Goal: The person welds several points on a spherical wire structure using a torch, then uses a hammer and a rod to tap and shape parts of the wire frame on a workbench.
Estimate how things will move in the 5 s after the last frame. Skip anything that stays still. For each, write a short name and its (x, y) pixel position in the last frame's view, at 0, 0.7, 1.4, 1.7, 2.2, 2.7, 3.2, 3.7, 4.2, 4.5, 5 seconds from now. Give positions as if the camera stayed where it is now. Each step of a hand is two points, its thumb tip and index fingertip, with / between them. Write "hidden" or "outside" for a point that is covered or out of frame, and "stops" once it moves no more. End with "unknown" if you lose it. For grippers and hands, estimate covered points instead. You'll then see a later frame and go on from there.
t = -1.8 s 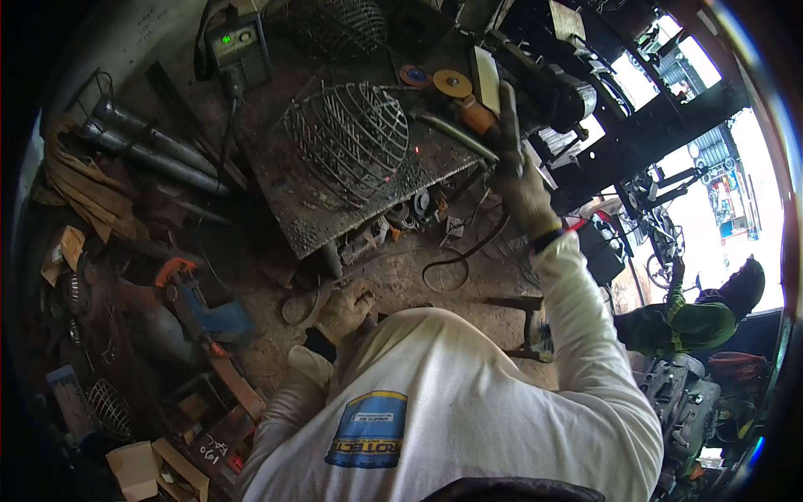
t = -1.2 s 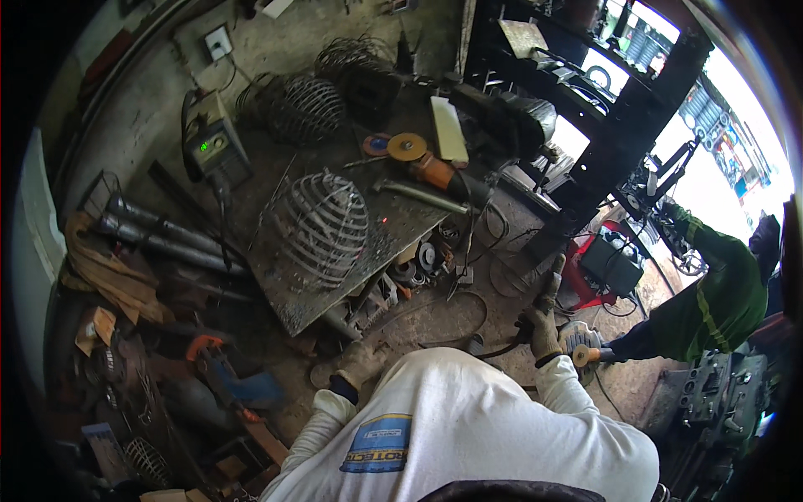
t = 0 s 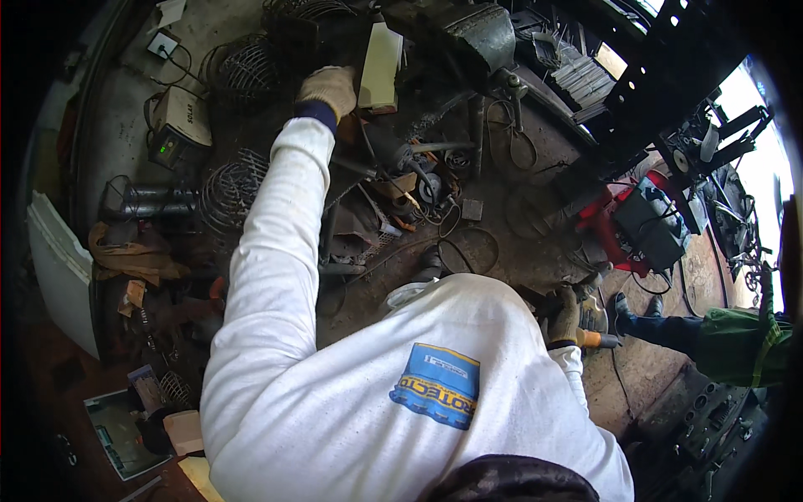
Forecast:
welding electrode holder: (575, 291) (569, 270) (575, 270) (568, 269) (563, 276) (561, 295) (556, 293) (557, 290) (564, 276) stops
long pale yellow electrode box: (380, 68) (384, 64) (369, 72) (366, 77) (368, 72) (368, 70) (367, 69) (364, 58) stops
left hand: (351, 89)/(345, 78) (368, 106)/(372, 90) (396, 106)/(387, 101) (357, 86)/(362, 79) (385, 111)/(384, 104) (380, 112)/(392, 114) (379, 99)/(389, 91) (370, 88)/(365, 81) (396, 101)/(394, 81) (405, 103)/(399, 87) (409, 94)/(401, 85)
right hand: (565, 288)/(559, 287) (551, 269)/(550, 264) (555, 269)/(553, 268) (550, 266)/(548, 262) (545, 273)/(543, 271) (546, 288)/(544, 285) (545, 285)/(543, 282) (545, 282)/(544, 280) (547, 271)/(539, 272) (552, 270)/(548, 272) (556, 267)/(552, 271)

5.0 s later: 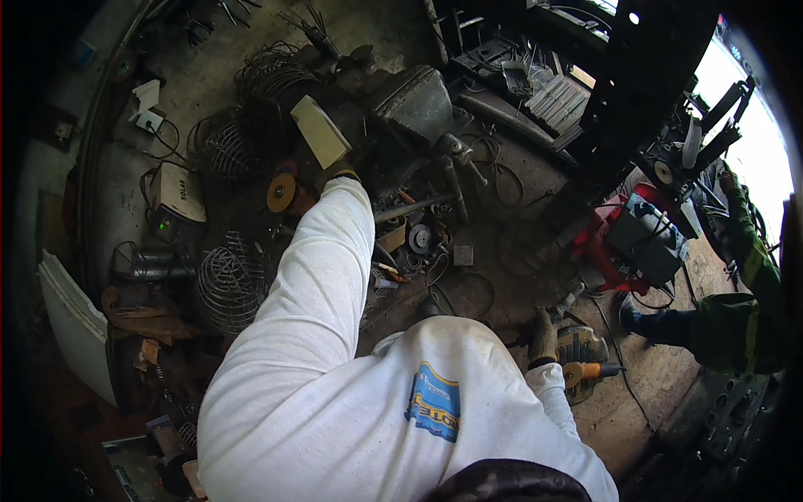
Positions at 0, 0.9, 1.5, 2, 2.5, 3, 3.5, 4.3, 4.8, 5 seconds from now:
welding electrode holder: (557, 311) (562, 314) (540, 301) (484, 308) (397, 372) (361, 392) (359, 390) (364, 386) (410, 386) (449, 370)
thin welding rod: hidden hidden (368, 223) (323, 348) (315, 373) (302, 383) (295, 384) (302, 380) (319, 333) (352, 297)
left hand: (374, 159)/(367, 150) (371, 153)/(369, 154) (407, 283)/(416, 280) (367, 337)/(373, 333) (304, 387)/(301, 376) (276, 403)/(276, 394) (266, 404)/(268, 393) (282, 403)/(275, 388) (245, 401)/(222, 380) (221, 357)/(204, 342)
right hand: (541, 308)/(540, 310) (544, 309)/(541, 316) (519, 311)/(520, 306) (469, 343)/(469, 324) (393, 415)/(397, 372) (375, 439)/(370, 403) (370, 436)/(368, 408) (374, 434)/(374, 397) (400, 432)/(410, 386) (428, 413)/(443, 368)

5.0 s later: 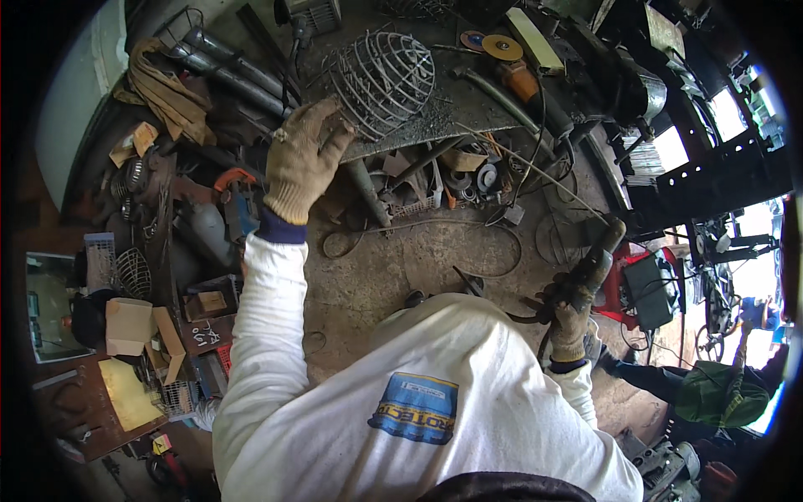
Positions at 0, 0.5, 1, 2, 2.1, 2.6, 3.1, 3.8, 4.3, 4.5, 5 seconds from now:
welding electrode holder: (590, 270) (592, 232) (573, 184) (557, 155) (555, 152) (560, 164) (571, 172) (561, 164) (559, 159) (587, 173) (575, 232)
thin welding rod: (529, 167) (537, 152) (511, 119) (492, 111) (490, 110) (509, 112) (505, 111) (500, 109) (491, 112) (502, 126) (531, 167)
left hand: (354, 129)/(334, 100) (356, 50)/(343, 43) (363, 45)/(353, 38) (367, 52)/(356, 36) (361, 50)/(351, 40) (365, 47)/(356, 37) (364, 47)/(352, 39) (365, 46)/(354, 37) (361, 51)/(356, 39) (362, 53)/(355, 37) (362, 43)/(352, 40)
right hand: (558, 305)/(567, 272) (560, 263)/(584, 232) (547, 231)/(589, 186) (537, 217)/(581, 167) (536, 210)/(582, 159) (533, 209)/(572, 169) (543, 205)/(555, 190) (529, 210)/(578, 167) (531, 204)/(572, 164) (553, 213)/(583, 187) (535, 269)/(567, 236)

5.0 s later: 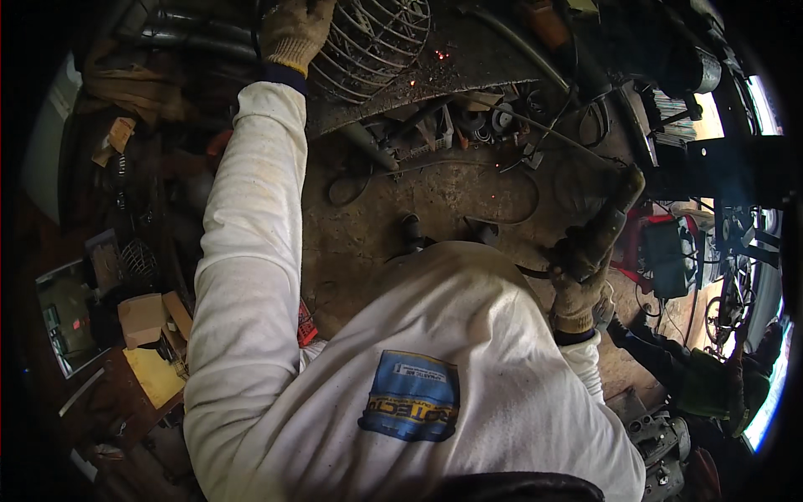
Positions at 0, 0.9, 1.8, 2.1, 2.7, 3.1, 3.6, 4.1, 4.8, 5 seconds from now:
dome-shaped wire cage: (370, 41) (370, 41) (370, 41) (370, 41) (370, 41) (361, 33) outside outside (266, 1) outside
welding electrode holder: (606, 222) (573, 197) (602, 223) (586, 210) (595, 219) (625, 238) (653, 238) (685, 273) (739, 291) (746, 257)
thin welding rod: (561, 134) (517, 118) (577, 143) (545, 127) (519, 111) (581, 108) (637, 90) (717, 168) hidden hidden
left hand: outside outside outside outside outside outside/(304, 5) outside/(251, 3) (223, 25)/(227, 34) (232, 36)/(232, 44) (232, 35)/(236, 38)
right hand: (556, 263)/(596, 220) (524, 237)/(574, 193) (534, 238)/(578, 209) (526, 246)/(580, 203) (538, 252)/(587, 213) (568, 259)/(602, 230) (610, 266)/(629, 222) (651, 293)/(681, 251) (712, 256)/(734, 248) (723, 225)/(737, 221)

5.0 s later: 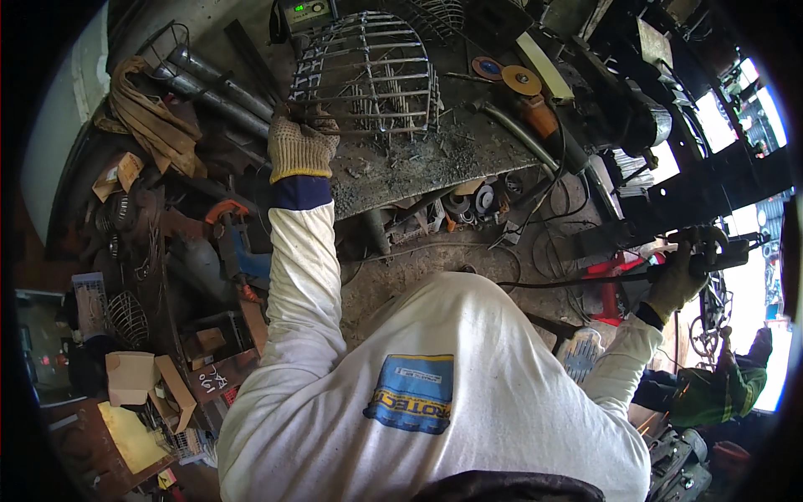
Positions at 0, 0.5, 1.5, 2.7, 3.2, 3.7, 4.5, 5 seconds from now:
dome-shaped wire cage: (368, 73) (391, 78) (395, 105) (395, 118) (381, 133) (373, 132) (379, 132) (386, 127)
welding electrode holder: (709, 256) (693, 207) (672, 212) (673, 241) (689, 223) (692, 153) (665, 164) (645, 156)
thin welding rod: hidden hidden hidden hidden hidden (722, 180) (694, 213) (693, 198)
left hand: (289, 98)/(296, 102) (295, 98)/(313, 96) (416, 131)/(403, 117) (315, 113)/(325, 104) (300, 131)/(308, 127) (292, 136)/(300, 131) (299, 144)/(302, 139) (314, 127)/(321, 121)
right hand: (685, 241)/(697, 234) (686, 201)/(694, 197) (672, 210)/(676, 214) (657, 237)/(667, 232) (673, 229)/(677, 226) (674, 143)/(681, 159) (645, 158)/(657, 170) (610, 169)/(630, 175)

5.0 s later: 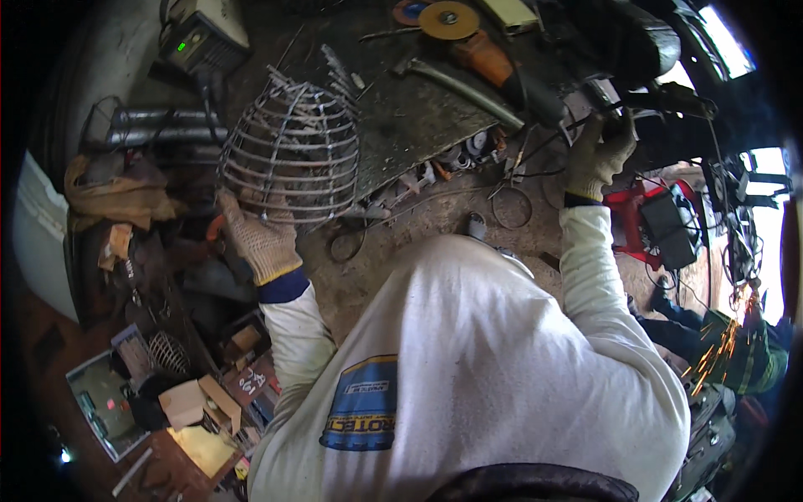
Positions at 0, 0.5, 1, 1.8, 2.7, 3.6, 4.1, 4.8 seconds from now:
dome-shaped wire cage: (291, 153) (295, 162) (287, 196) (307, 202) (256, 197) (262, 190) (293, 207) (305, 200)
welding electrode holder: (646, 100) (617, 104) stops
metal-handled hammer: (459, 90) (432, 76) (432, 78) (430, 165) (436, 98) (444, 111) (437, 107) (436, 132)
left hand: (221, 190)/(233, 170) (216, 194)/(228, 180) (192, 221)/(200, 213) (229, 193)/(242, 186) (236, 244)/(233, 222) (246, 252)/(232, 228) (225, 244)/(228, 230) (228, 181)/(233, 176)
right hand: (600, 114)/(629, 119) (446, 98)/(447, 78) (440, 91)/(452, 81) (413, 192)/(412, 167) (442, 106)/(441, 84) (416, 151)/(410, 124) (438, 124)/(440, 94) (443, 145)/(447, 129)

